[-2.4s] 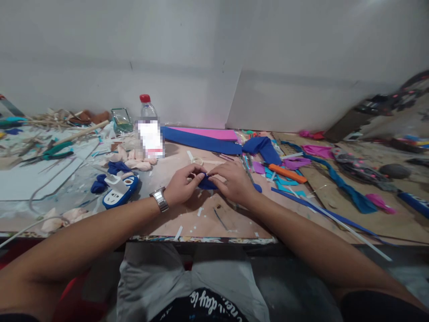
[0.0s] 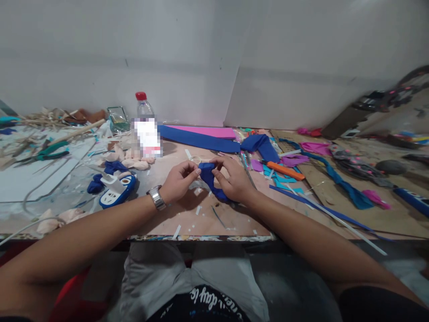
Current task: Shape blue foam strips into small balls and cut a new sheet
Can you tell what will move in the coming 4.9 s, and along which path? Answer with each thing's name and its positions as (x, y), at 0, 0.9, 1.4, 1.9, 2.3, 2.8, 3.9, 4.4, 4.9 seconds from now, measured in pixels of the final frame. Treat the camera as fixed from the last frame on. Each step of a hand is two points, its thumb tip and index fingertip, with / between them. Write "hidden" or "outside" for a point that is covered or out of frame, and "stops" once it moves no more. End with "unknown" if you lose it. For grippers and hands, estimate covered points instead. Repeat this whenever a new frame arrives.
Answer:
left hand: (204, 169)/(198, 174) (207, 178)/(204, 169) (206, 179)/(204, 169) (204, 171)/(202, 167) (204, 173)/(206, 172) (207, 176)/(206, 172) (207, 175)/(206, 172) (208, 178)/(208, 173) (204, 174)/(206, 170)
right hand: (213, 170)/(210, 164) (207, 179)/(201, 173) (208, 180)/(199, 173) (207, 179)/(209, 177) (206, 179)/(209, 178) (207, 180)/(210, 179) (209, 178)/(209, 180) (206, 178)/(209, 178) (208, 177)/(208, 176)

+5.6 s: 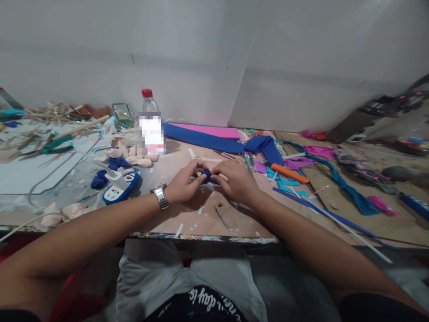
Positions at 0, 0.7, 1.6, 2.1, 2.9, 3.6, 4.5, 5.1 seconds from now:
right hand: (212, 176)/(213, 176) (212, 177)/(212, 176) (210, 180)/(201, 172) (212, 177)/(205, 171) (212, 177)/(205, 170) (210, 181)/(205, 173) (211, 179)/(209, 174) (213, 177)/(211, 174)

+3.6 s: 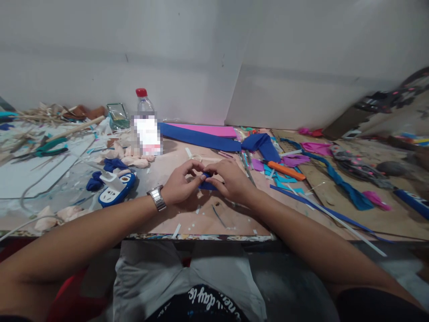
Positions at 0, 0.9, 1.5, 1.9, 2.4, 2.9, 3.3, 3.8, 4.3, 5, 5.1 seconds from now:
short dark blue strip: (206, 182) (205, 181) (206, 180) (208, 180) (207, 180) (205, 183) (209, 169) (209, 170) (210, 170) (207, 180) (207, 183)
left hand: (206, 175)/(205, 169) (204, 171)/(207, 169) (206, 174)/(207, 170) (203, 171)/(204, 168) (205, 173)/(205, 166) (207, 176)/(208, 161) (205, 169)/(195, 170) (205, 167)/(199, 169) (206, 169)/(198, 171) (207, 176)/(207, 168) (208, 178)/(208, 175)
right hand: (207, 180)/(202, 172) (208, 178)/(206, 172) (209, 176)/(208, 173) (209, 176)/(209, 173) (209, 176)/(210, 176) (208, 179)/(197, 173) (213, 170)/(211, 162) (212, 170)/(212, 163) (214, 167)/(213, 162) (208, 179)/(207, 163) (207, 182)/(205, 164)

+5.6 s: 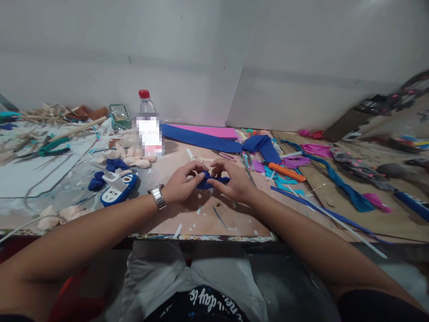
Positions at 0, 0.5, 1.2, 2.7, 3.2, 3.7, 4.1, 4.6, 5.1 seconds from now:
left hand: (206, 173)/(208, 172) (206, 173)/(208, 171) (206, 174)/(207, 168) (206, 173)/(206, 169) (206, 176)/(208, 170) (207, 183)/(209, 160) (206, 182)/(209, 157) (202, 187)/(210, 158) (208, 179)/(207, 165)
right hand: (209, 180)/(210, 167) (209, 178)/(211, 179) (212, 176)/(211, 178) (212, 175)/(210, 174) (211, 177)/(211, 178) (207, 180)/(202, 172) (206, 181)/(198, 171) (205, 184)/(196, 177) (205, 177)/(204, 170)

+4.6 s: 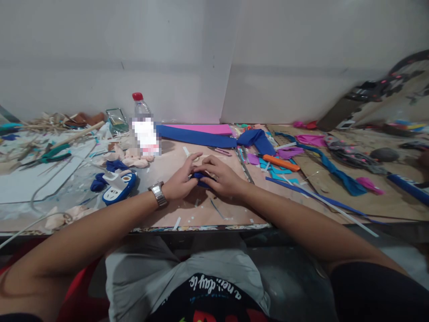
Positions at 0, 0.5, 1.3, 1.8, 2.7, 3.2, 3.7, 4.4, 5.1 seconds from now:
short dark blue strip: (200, 178) (202, 173) (201, 176) (202, 176) (204, 170) (205, 168) (204, 169) (204, 179) (200, 175)
left hand: (199, 181)/(204, 154) (204, 173)/(202, 160) (201, 165)/(201, 161) (200, 165)/(199, 162) (200, 163)/(192, 168) (200, 163)/(193, 168) (196, 160)/(189, 159) (205, 172)/(205, 166) (200, 164)/(198, 162)
right hand: (201, 178)/(192, 172) (201, 172)/(199, 165) (203, 169)/(204, 170) (202, 170)/(206, 172) (206, 163)/(207, 158) (210, 159)/(209, 154) (208, 161)/(208, 155) (201, 174)/(201, 164) (205, 172)/(199, 161)

